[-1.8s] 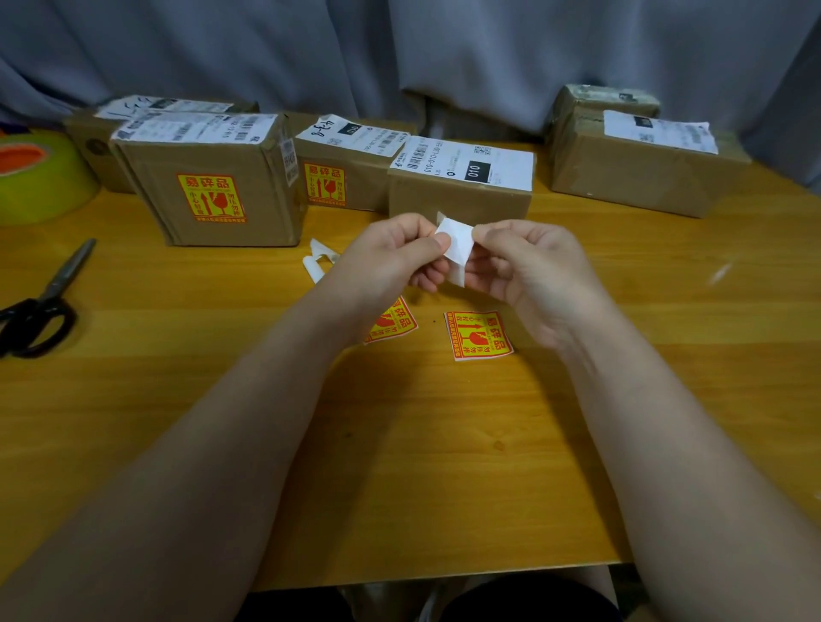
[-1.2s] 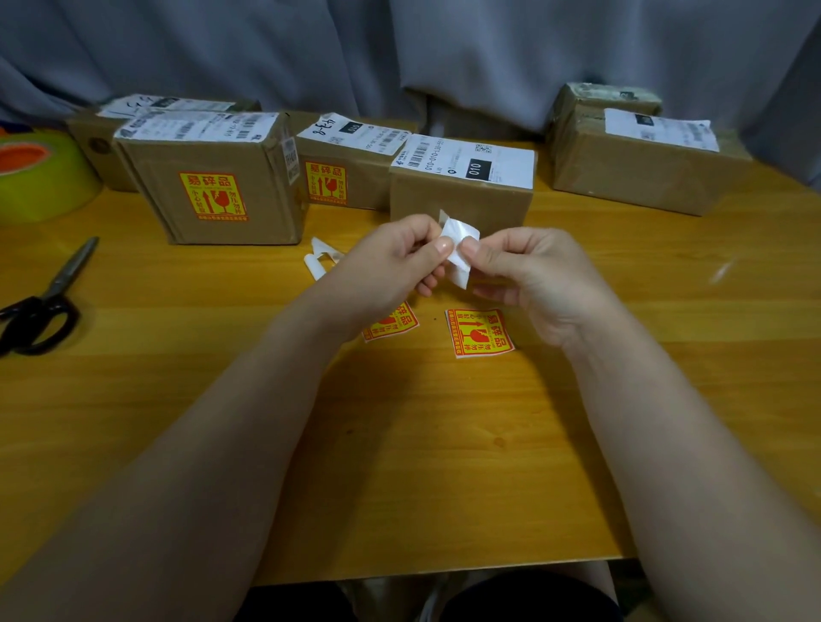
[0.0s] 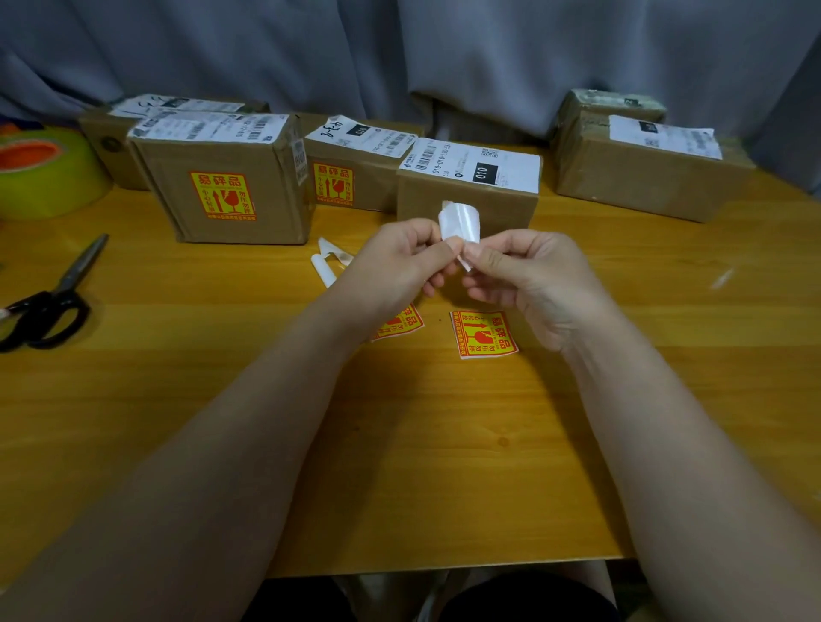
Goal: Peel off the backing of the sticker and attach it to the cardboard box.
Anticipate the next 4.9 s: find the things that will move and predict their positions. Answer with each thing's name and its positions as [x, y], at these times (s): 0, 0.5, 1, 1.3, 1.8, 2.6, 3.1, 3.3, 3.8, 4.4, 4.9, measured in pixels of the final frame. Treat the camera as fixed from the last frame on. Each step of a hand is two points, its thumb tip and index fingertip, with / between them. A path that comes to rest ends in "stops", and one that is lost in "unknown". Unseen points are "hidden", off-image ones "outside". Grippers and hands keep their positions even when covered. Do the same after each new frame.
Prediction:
yellow and red fragile sticker: [463, 233] [483, 231] [461, 230] [463, 232] [469, 252] [466, 246] [470, 242] [474, 241] [482, 236] [485, 225] [421, 253]
white sticker backing paper: [455, 231] [476, 231] [455, 227] [457, 229] [458, 252] [450, 240] [441, 238] [438, 237] [432, 235] [415, 246] [379, 266]
left hand: [458, 239]/[462, 261] [458, 253]/[452, 261] [471, 261]/[465, 268] [470, 267]/[464, 276] [450, 253]/[451, 271] [452, 217]/[465, 236] [439, 212]/[444, 242] [433, 208]/[433, 238] [426, 209]/[437, 236] [420, 238]/[424, 237] [383, 160]/[390, 198]
right hand: [460, 253]/[459, 259] [482, 247]/[489, 255] [463, 251]/[461, 256] [465, 254]/[463, 260] [473, 269]/[464, 258] [464, 225]/[466, 248] [481, 217]/[480, 243] [484, 215]/[485, 242] [493, 213]/[493, 237] [493, 207]/[497, 225] [435, 249]/[489, 216]

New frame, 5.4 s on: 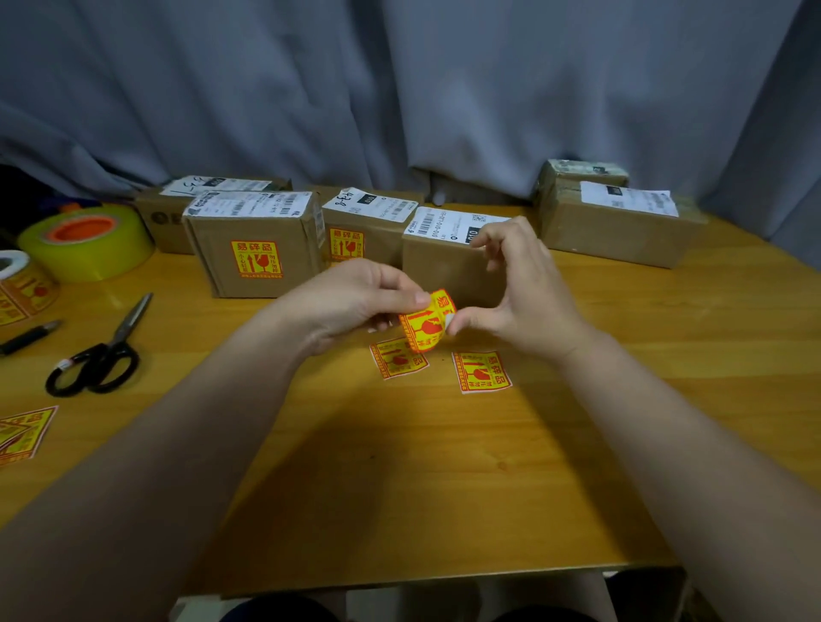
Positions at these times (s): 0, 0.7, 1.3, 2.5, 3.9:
yellow and red fragile sticker: [428, 321] [481, 266] [469, 261] [468, 246] [464, 240]
left hand: [432, 303]/[431, 308] [422, 247]/[399, 206] [433, 221]/[432, 207] [448, 206]/[444, 209] [460, 214]/[443, 210]
right hand: [437, 318]/[467, 238] [498, 261]/[499, 269] [482, 246]/[479, 261] [482, 227]/[480, 243] [479, 218]/[483, 230]

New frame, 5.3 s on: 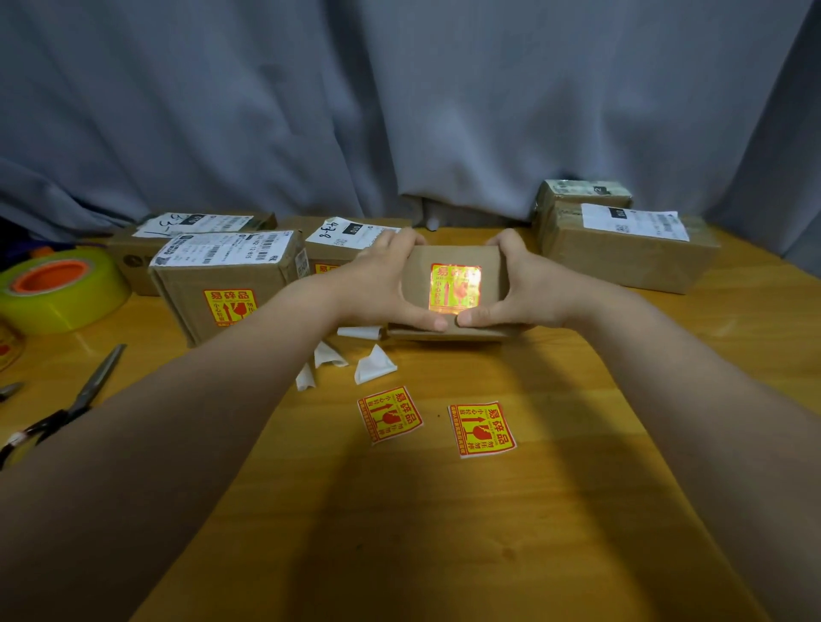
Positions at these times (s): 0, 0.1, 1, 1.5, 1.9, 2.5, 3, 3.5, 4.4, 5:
yellow and red fragile sticker: [454, 289] [454, 288] [454, 328] [489, 298] [453, 253] stops
cardboard box with white 010 label: [454, 290] [453, 291] [456, 322] [492, 280] [452, 236] [450, 230] stops
long cardboard box: [627, 246] [627, 246] [627, 246] [627, 246] [627, 246] [634, 240] [635, 270] [485, 321] [474, 321] [474, 321]
yellow and red fragile sticker: [390, 414] [390, 414] [390, 414] [390, 414] [390, 414] [390, 414] [390, 414] [390, 414] [400, 379] [471, 361]
left hand: [448, 318]/[429, 244] [458, 287]/[429, 246] [449, 309]/[432, 280] [453, 257]/[456, 234] [424, 236]/[424, 219] [573, 252]/[564, 211] [568, 265]/[543, 233] [403, 297]/[402, 271] [424, 365]/[411, 377] [437, 352]/[444, 357]
right hand: [456, 316]/[478, 251] [453, 311]/[478, 252] [453, 328]/[495, 279] [519, 276]/[529, 262] [474, 247]/[480, 212] [625, 253]/[659, 218] [675, 251]/[677, 255] [538, 308]/[566, 296] [428, 367]/[440, 355] [460, 345]/[457, 351]

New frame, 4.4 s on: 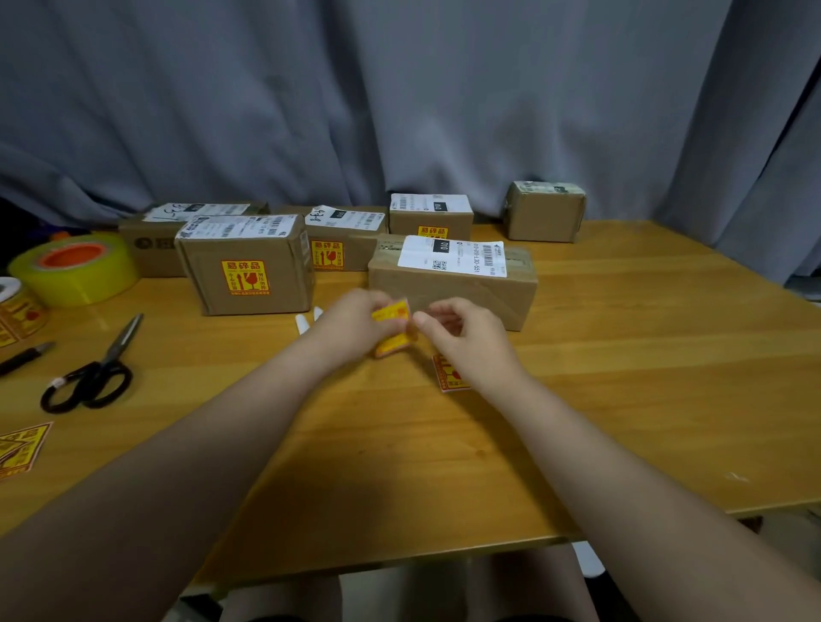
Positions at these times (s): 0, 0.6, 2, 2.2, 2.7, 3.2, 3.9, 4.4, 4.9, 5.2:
yellow and red fragile sticker: [391, 327] [449, 309] [421, 314] [422, 317] [421, 314] [431, 308] [429, 315] [436, 299] [429, 301] [439, 302]
left hand: [411, 318]/[401, 326] [421, 304]/[427, 307] [418, 314]/[421, 314] [413, 319]/[419, 317] [423, 307]/[424, 314] [430, 304]/[425, 319] [427, 303]/[428, 315] [428, 292]/[427, 316] [426, 293]/[427, 308] [423, 292]/[423, 307]
right hand: [414, 318]/[424, 312] [441, 299]/[438, 303] [428, 309]/[426, 314] [435, 308]/[431, 313] [425, 305]/[414, 306] [439, 290]/[434, 305] [426, 302]/[422, 303] [447, 285]/[441, 286] [427, 290]/[415, 295] [446, 283]/[436, 297]

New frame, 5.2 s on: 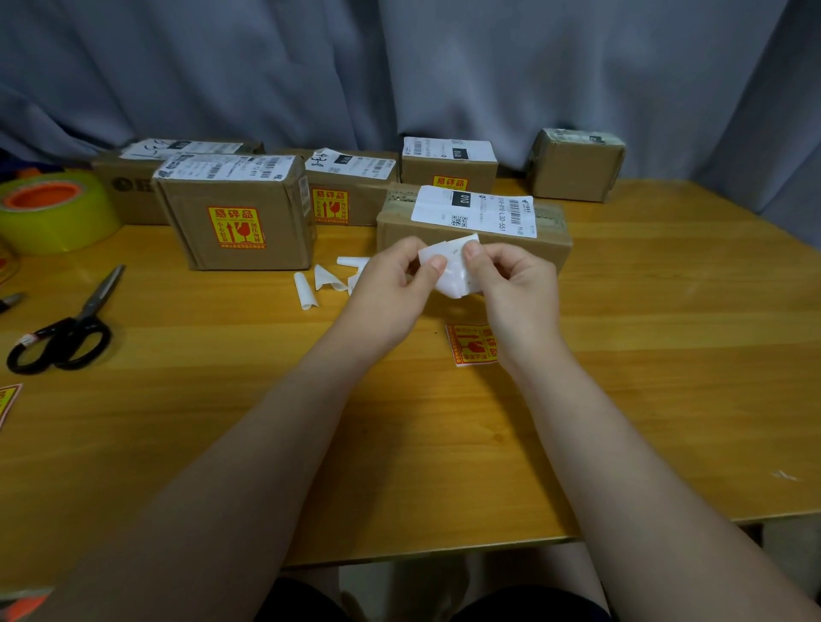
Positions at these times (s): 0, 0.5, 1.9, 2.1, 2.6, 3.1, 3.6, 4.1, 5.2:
long cardboard box: [475, 230] [475, 230] [475, 230] [475, 230] [475, 230] [471, 230] [460, 224] [459, 220] [467, 223]
yellow and red fragile sticker: [459, 264] [465, 260] [438, 286] [438, 255] [500, 247] [506, 215] [472, 214] stops
white sticker backing paper: [441, 267] [433, 264] [404, 299] stops
left hand: [441, 253]/[440, 270] [431, 250]/[423, 267] [438, 268]/[440, 271] [427, 235]/[426, 238] [429, 220]/[405, 172] [433, 198]/[418, 190] [441, 183]/[446, 180] [461, 174]/[444, 171] [466, 189]/[442, 173]
right hand: [468, 243]/[456, 259] [481, 242]/[464, 256] [446, 287]/[477, 166] [456, 263]/[456, 239] [515, 233]/[515, 239] [520, 190]/[517, 209] [485, 177]/[493, 184] [477, 179]/[491, 186] [487, 194]/[485, 170]

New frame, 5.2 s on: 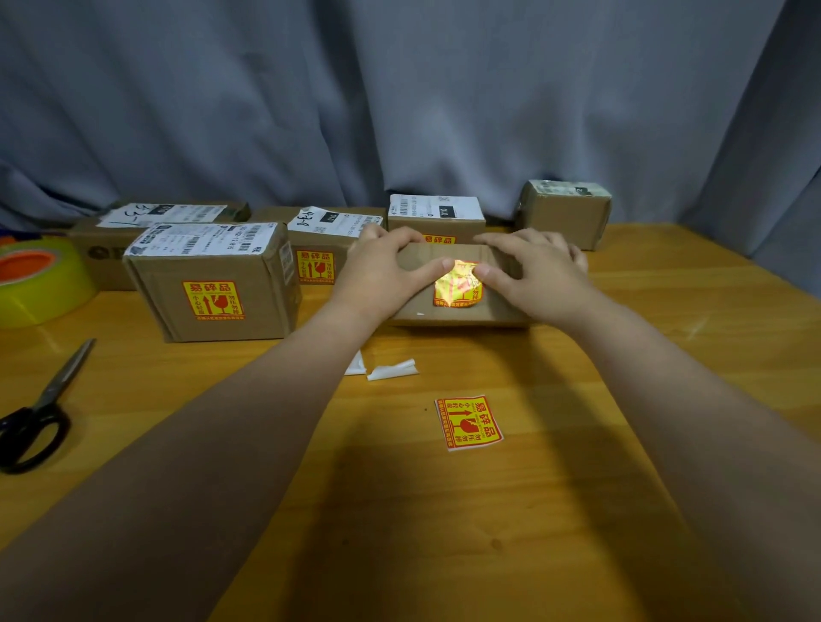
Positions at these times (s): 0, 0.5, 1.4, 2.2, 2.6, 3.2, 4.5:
yellow and red fragile sticker: [458, 283] [460, 289] [444, 318] [452, 313] [456, 310] [456, 310] hidden
yellow and red fragile sticker: [468, 422] [468, 422] [468, 422] [468, 422] [468, 422] [468, 422] [456, 353]
small cardboard box with greenish label: [563, 213] [563, 213] [563, 213] [563, 213] [568, 208] [585, 255] [528, 366]
left hand: [452, 256]/[428, 238] [454, 308]/[428, 243] [418, 288]/[411, 270] [546, 257]/[542, 239] [562, 195]/[554, 187] [559, 202]/[555, 192] [455, 355]/[473, 374]
right hand: [475, 259]/[472, 233] [460, 308]/[470, 245] [475, 277]/[472, 261] [595, 261]/[592, 241] [563, 222]/[589, 172] [583, 264]/[620, 220] [509, 345]/[522, 316]

